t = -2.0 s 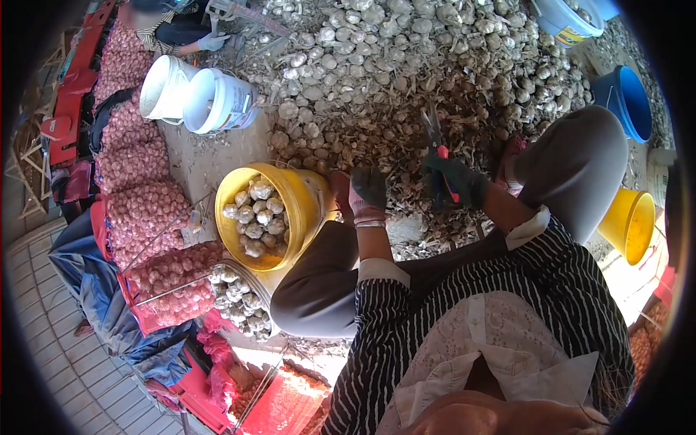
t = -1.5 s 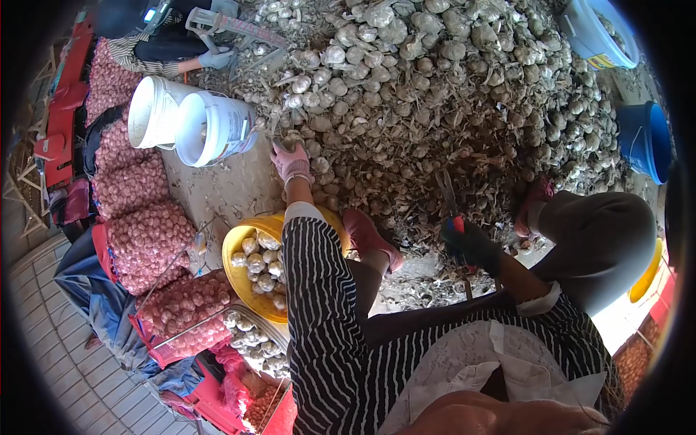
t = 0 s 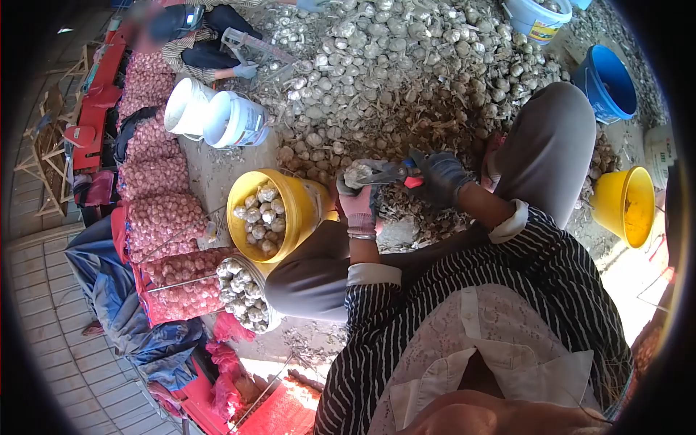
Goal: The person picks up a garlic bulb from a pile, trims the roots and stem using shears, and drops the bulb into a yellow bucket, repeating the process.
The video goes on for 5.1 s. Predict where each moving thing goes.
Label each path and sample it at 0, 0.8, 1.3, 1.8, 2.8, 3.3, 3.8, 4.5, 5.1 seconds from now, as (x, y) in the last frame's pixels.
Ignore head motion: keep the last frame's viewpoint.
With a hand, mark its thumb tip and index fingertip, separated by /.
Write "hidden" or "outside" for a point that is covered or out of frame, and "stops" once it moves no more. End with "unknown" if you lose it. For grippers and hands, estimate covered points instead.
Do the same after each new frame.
red and blue handled shears: (400, 173) (420, 188) (421, 172) (411, 178) (439, 137) (411, 159) (416, 177) (419, 172) (428, 159)
garlic bulb: (357, 175) (385, 190) (357, 176) (382, 178) hidden hidden hidden hidden hidden
garlic bulb: hidden hidden hidden hidden (403, 166) (370, 159) (382, 173) (353, 163) (311, 182)
left hand: (367, 176)/(354, 167) (393, 197)/(381, 184) (368, 190)/(368, 180) (401, 187)/(402, 180) (400, 174)/(394, 158) (381, 165)/(365, 148) (394, 180)/(373, 164) (349, 170)/(358, 156) (304, 201)/(309, 180)
right hand: (414, 188)/(418, 161) (438, 191)/(432, 182) (425, 190)/(431, 184) (409, 193)/(413, 184) (423, 142)/(424, 148) (421, 176)/(426, 146) (428, 192)/(428, 165) (416, 187)/(421, 180) (415, 167)/(414, 178)

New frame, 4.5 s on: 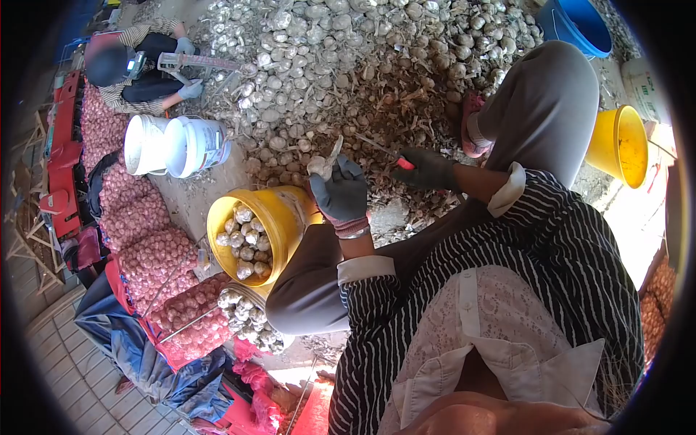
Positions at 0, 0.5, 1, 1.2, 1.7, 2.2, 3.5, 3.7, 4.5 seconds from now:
red and blue handled shears: (396, 158) (402, 142) (394, 136) (389, 141) (389, 146) (372, 133) (391, 158) (387, 164) (390, 138)
garlic bulb: (320, 169) (280, 203) hidden hidden hidden hidden hidden hidden hidden
garlic bulb: hidden hidden hidden hidden (305, 138) (310, 141) (312, 169) (336, 162) hidden
left hand: (317, 178)/(324, 159) (278, 227)/(277, 202) (317, 163)/(318, 161) (299, 136)/(290, 141) (312, 138)/(302, 144) (317, 141)/(297, 134) (317, 174)/(315, 161) (341, 172)/(341, 158) (321, 157)/(318, 161)
right hand: (396, 176)/(400, 166) (390, 155)/(392, 166) (381, 141)/(379, 152) (377, 147)/(380, 157) (375, 157)/(381, 166) (384, 150)/(382, 115) (392, 177)/(396, 159) (394, 184)/(397, 166) (377, 146)/(380, 155)

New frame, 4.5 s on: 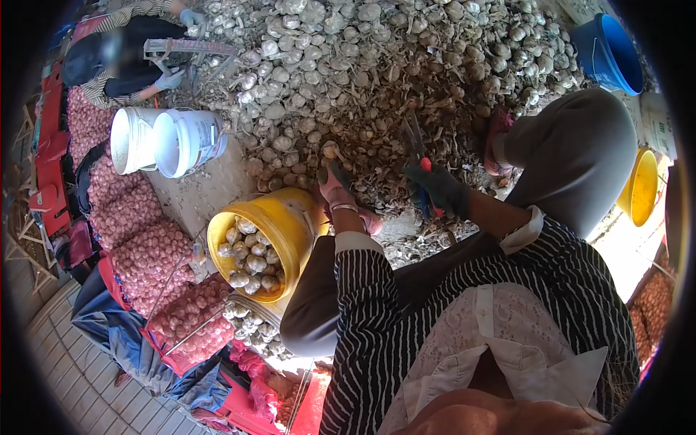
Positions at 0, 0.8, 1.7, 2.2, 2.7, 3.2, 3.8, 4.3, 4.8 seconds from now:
red and blue handled shears: (421, 160) (408, 162) (418, 184) (420, 185) (418, 178) (417, 162) (410, 167) (411, 160) (436, 198)
garlic bulb: (329, 150) (333, 152) (380, 184) (348, 191) (342, 206) hidden hidden hidden hidden
garlic bulb: hidden hidden hidden hidden hidden hidden (286, 144) (360, 155) (395, 210)
left hand: (333, 163)/(328, 165) (348, 155)/(339, 146) (397, 186)/(368, 174) (338, 197)/(349, 178) (324, 221)/(339, 197) (308, 173)/(314, 165) (295, 141)/(284, 143) (364, 164)/(354, 150) (411, 220)/(399, 192)
right hand: (406, 169)/(408, 178) (408, 182)/(414, 159) (435, 196)/(435, 183) (422, 206)/(424, 188) (414, 197)/(420, 190) (403, 174)/(407, 179) (399, 181)/(406, 177) (424, 174)/(421, 134) (453, 203)/(431, 170)

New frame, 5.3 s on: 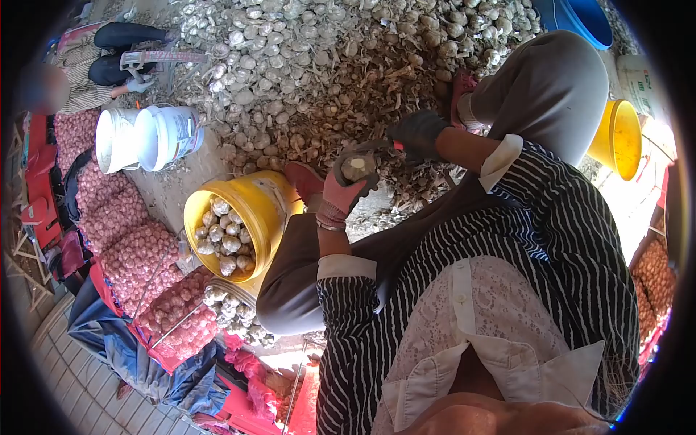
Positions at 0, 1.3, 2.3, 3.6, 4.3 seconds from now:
red and blue handled shears: (389, 144) (379, 117) (362, 120) (369, 144) (378, 153)
garlic bulb: hidden hidden (278, 115) (322, 145) (339, 155)
left hand: (361, 178)/(352, 156) (275, 145)/(277, 146) (281, 124)/(277, 114) (332, 149)/(320, 139) (353, 159)/(331, 150)
right hand: (411, 144)/(401, 133) (362, 122)/(365, 133) (365, 137)/(368, 114) (379, 153)/(376, 127) (393, 162)/(390, 135)

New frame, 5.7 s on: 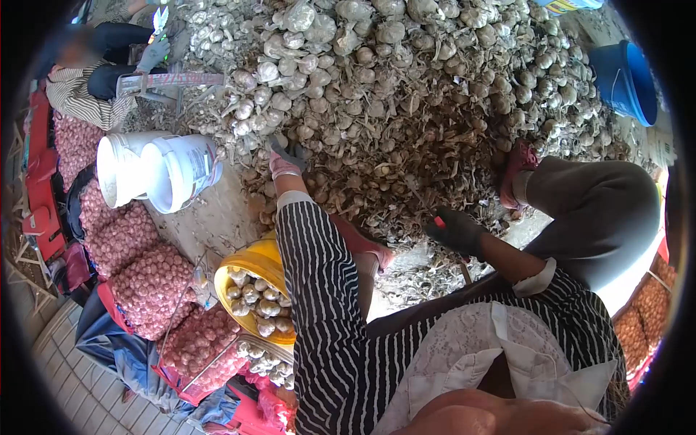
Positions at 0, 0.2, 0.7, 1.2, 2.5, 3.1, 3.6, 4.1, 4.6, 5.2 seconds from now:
red and blue handled shears: (435, 217) (433, 219) (442, 219) (454, 246) (450, 231) (436, 230) (432, 220) (432, 207) (460, 229) (465, 235)
garlic bulb: (281, 142) (290, 156) (410, 225) (386, 260) (429, 252) hidden hidden hidden hidden hidden
garlic bulb: hidden hidden hidden hidden hidden hidden hidden (348, 177) (424, 220) (392, 271)
left hand: (269, 136)/(280, 137) (283, 158)/(298, 153) (404, 222)/(420, 210) (399, 261)/(381, 249) (432, 261)/(421, 238) (337, 221)/(325, 211) (299, 179)/(297, 194) (347, 178)/(348, 171) (456, 222)/(440, 205) (412, 271)/(398, 258)
right hand: (427, 230)/(436, 220) (427, 231)/(434, 212) (438, 237)/(446, 212) (455, 263)/(456, 237) (463, 238)/(460, 227) (433, 245)/(438, 229) (426, 233)/(433, 219) (430, 226)/(437, 200) (458, 246)/(456, 214) (455, 272)/(450, 247)

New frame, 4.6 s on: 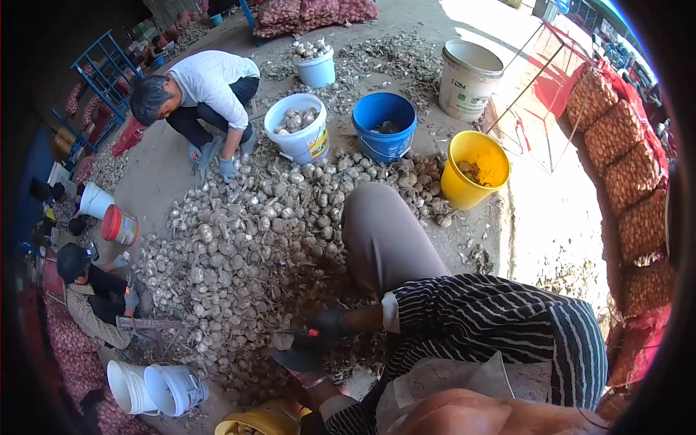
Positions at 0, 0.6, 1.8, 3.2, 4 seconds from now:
red and blue handled shears: (304, 333) (310, 334) (322, 349) (315, 342) (318, 347)
garlic bulb: (282, 340) (280, 373) (296, 358) hidden hidden
left hand: (301, 331)/(287, 329) (289, 368)/(281, 366) (309, 355)/(282, 362) (261, 372)/(254, 378) (268, 365)/(269, 365)
right hand: (308, 341)/(299, 328) (323, 357)/(313, 347) (331, 352)/(324, 338) (315, 351)/(317, 344) (319, 355)/(324, 346)

